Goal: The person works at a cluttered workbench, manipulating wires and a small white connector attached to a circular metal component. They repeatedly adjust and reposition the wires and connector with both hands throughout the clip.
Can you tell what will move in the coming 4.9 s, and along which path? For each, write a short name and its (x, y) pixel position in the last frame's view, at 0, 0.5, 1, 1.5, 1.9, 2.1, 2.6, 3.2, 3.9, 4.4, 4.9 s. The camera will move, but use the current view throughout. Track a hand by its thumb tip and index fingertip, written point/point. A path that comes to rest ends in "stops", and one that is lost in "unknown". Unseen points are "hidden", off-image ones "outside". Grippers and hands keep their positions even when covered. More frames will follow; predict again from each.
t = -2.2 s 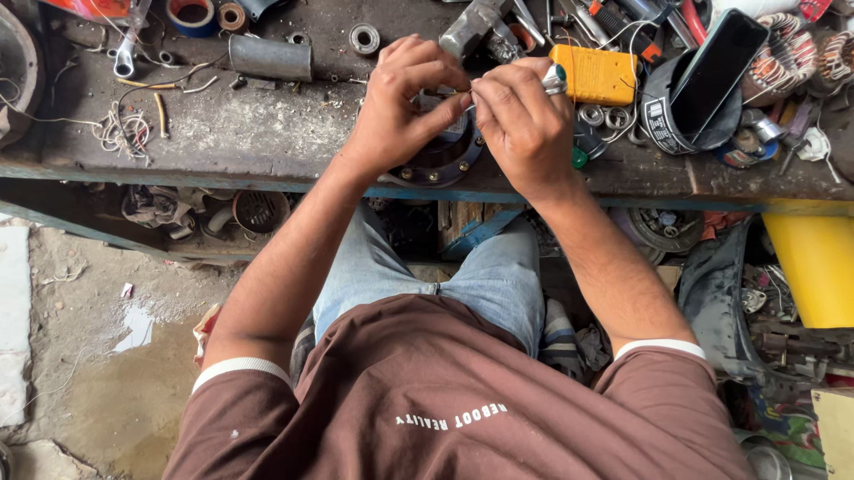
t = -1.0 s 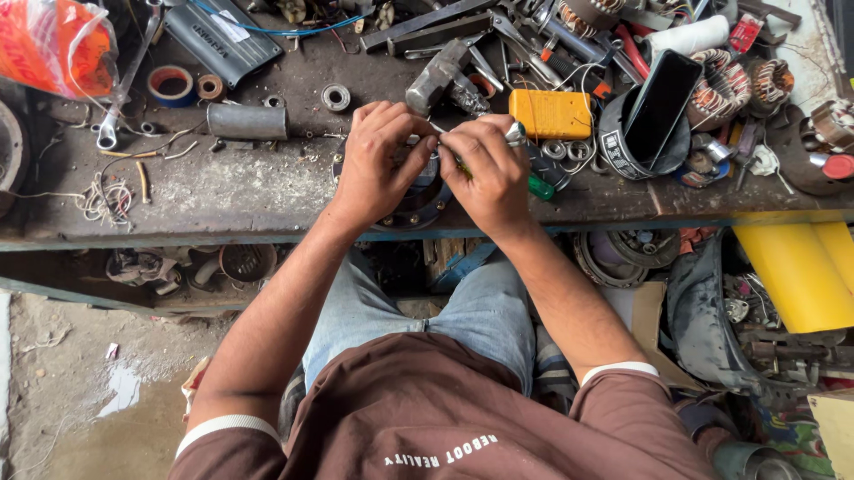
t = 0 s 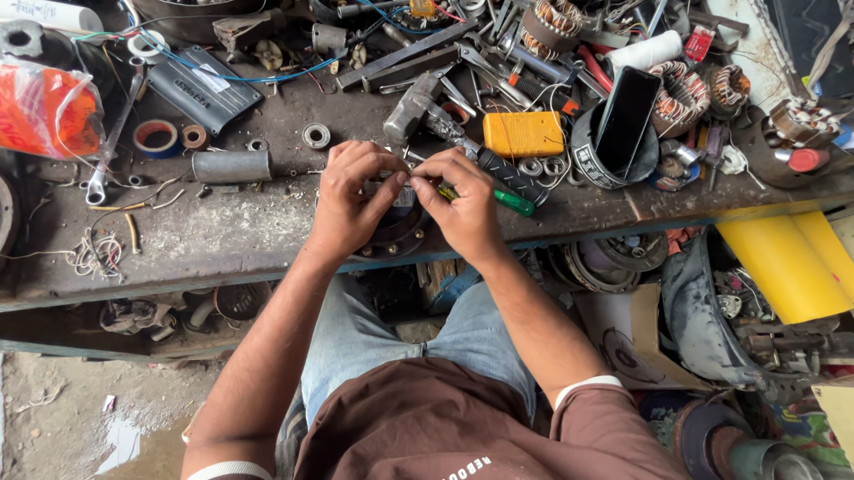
thin coloured wires: (410, 176) (409, 178) (409, 181) (406, 186) (404, 193) (405, 191) (412, 191) (413, 190) (404, 182) stops
left hand: (403, 178)/(396, 172) (405, 181)/(398, 178) (408, 185)/(403, 179) (406, 189)/(402, 180) (406, 191)/(398, 187) (403, 196)/(402, 191) (405, 205)/(402, 192) (404, 203)/(401, 188) (405, 190)/(401, 179) stops
right hand: (415, 183)/(417, 175) (414, 184)/(416, 175) (411, 187)/(416, 179) (408, 193)/(414, 182) (407, 199)/(414, 187) (410, 198)/(415, 190) (418, 198)/(421, 192) (418, 195)/(421, 188) (412, 181)/(413, 177) (412, 184)/(420, 182) (421, 182)/(411, 174)

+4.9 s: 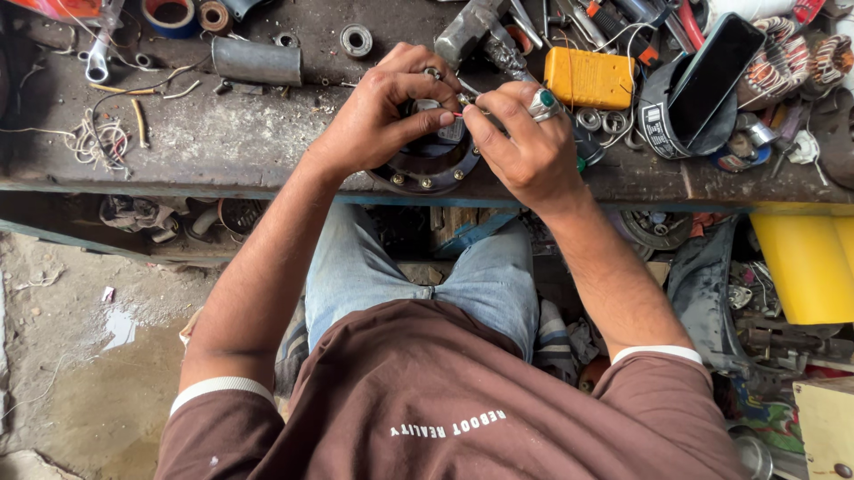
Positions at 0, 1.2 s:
right hand: (476, 119)/(470, 108) (448, 116)/(452, 105)

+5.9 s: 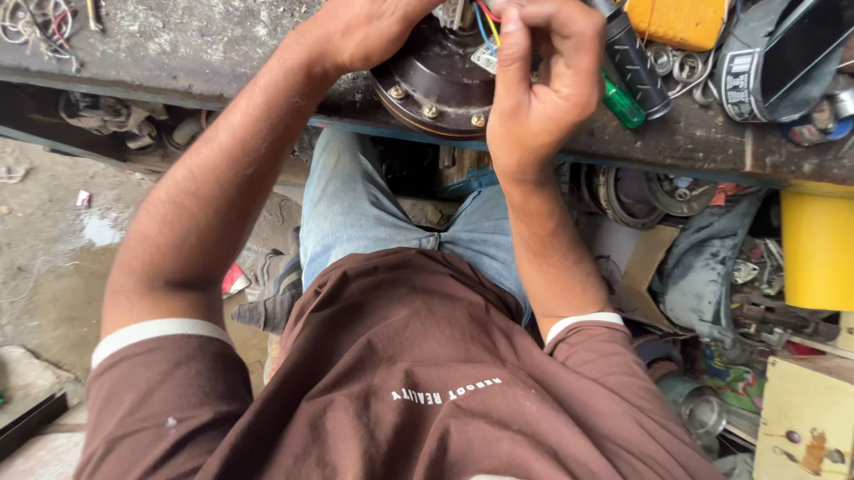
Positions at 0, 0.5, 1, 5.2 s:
thin coloured wires: (488, 21) (463, 47) (476, 37) (475, 19)
white cylindrical capacitor: hidden (485, 37) outside hidden
right hand: (514, 20)/(526, 18) (504, 9)/outside (482, 51)/(493, 42) (474, 1)/(488, 6)

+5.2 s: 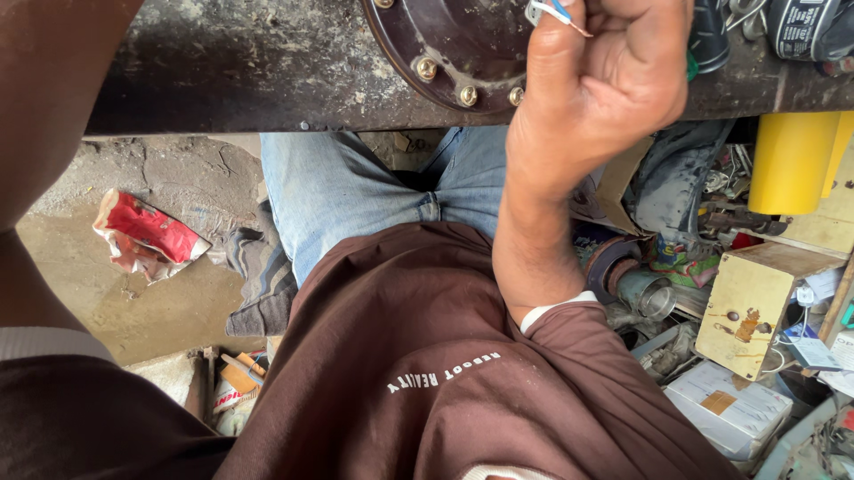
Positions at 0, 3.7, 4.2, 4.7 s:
thin coloured wires: (560, 13) (517, 24) outside outside
small white connector: (535, 11) hidden hidden outside

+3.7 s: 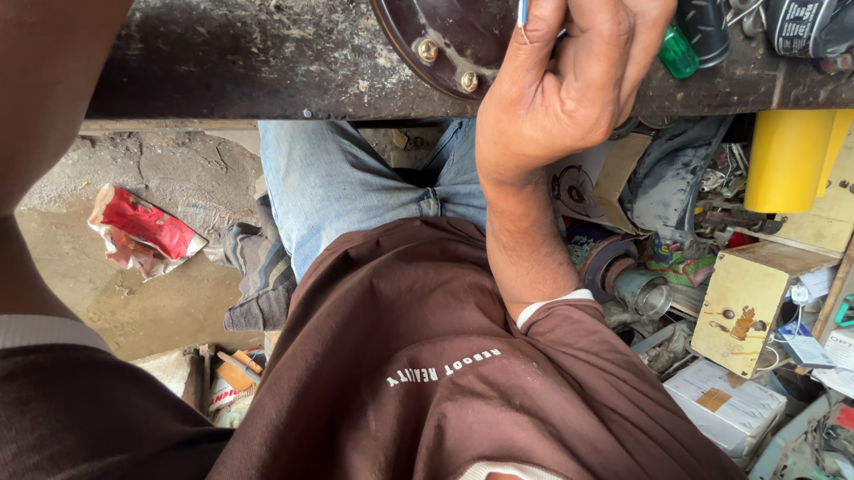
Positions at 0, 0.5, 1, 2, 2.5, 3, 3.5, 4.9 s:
thin coloured wires: (523, 13) outside outside outside outside outside outside outside
right hand: outside outside outside outside outside outside outside/(579, 9) outside

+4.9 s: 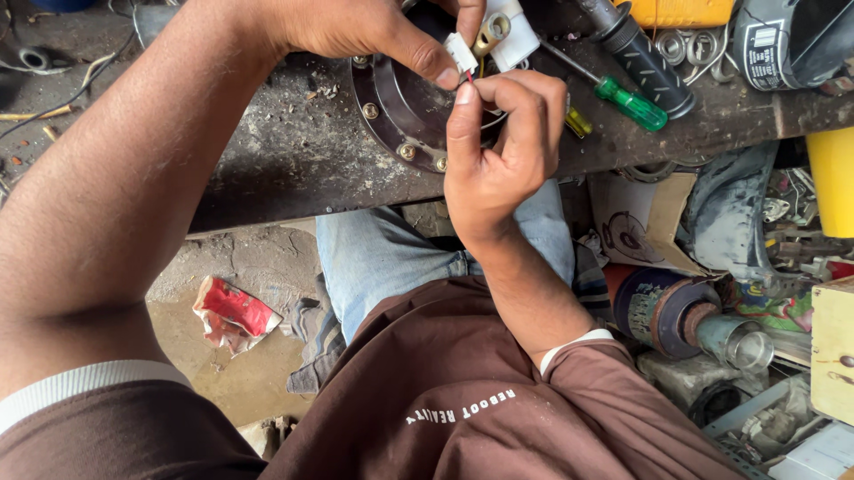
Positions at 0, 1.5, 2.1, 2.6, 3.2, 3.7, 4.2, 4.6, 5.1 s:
thin coloured wires: (467, 79) (475, 84) (473, 96) (515, 101) (511, 87) (505, 83) (503, 78) (499, 66) (489, 62)
small white connector: (460, 52) (448, 54) (462, 65) (452, 74) (460, 67) (454, 65) (459, 64) (459, 56) (449, 55)
white cylindrical capacitor: (508, 31) (508, 31) (499, 30) outside stops
left hand: (459, 94)/(465, 54) (443, 79)/(456, 41) (471, 82)/(459, 32) (481, 138)/(459, 40) (484, 133)/(451, 44) (476, 137)/(445, 36) (480, 136)/(452, 34) (473, 132)/(447, 26) (467, 131)/(436, 19)
right hand: (466, 86)/(479, 88) (473, 100)/(486, 93) (467, 113)/(488, 109) (525, 115)/(530, 111) (521, 99)/(527, 97) (513, 98)/(519, 99) (513, 92)/(519, 93) (505, 82)/(511, 80) (496, 78)/(501, 79)

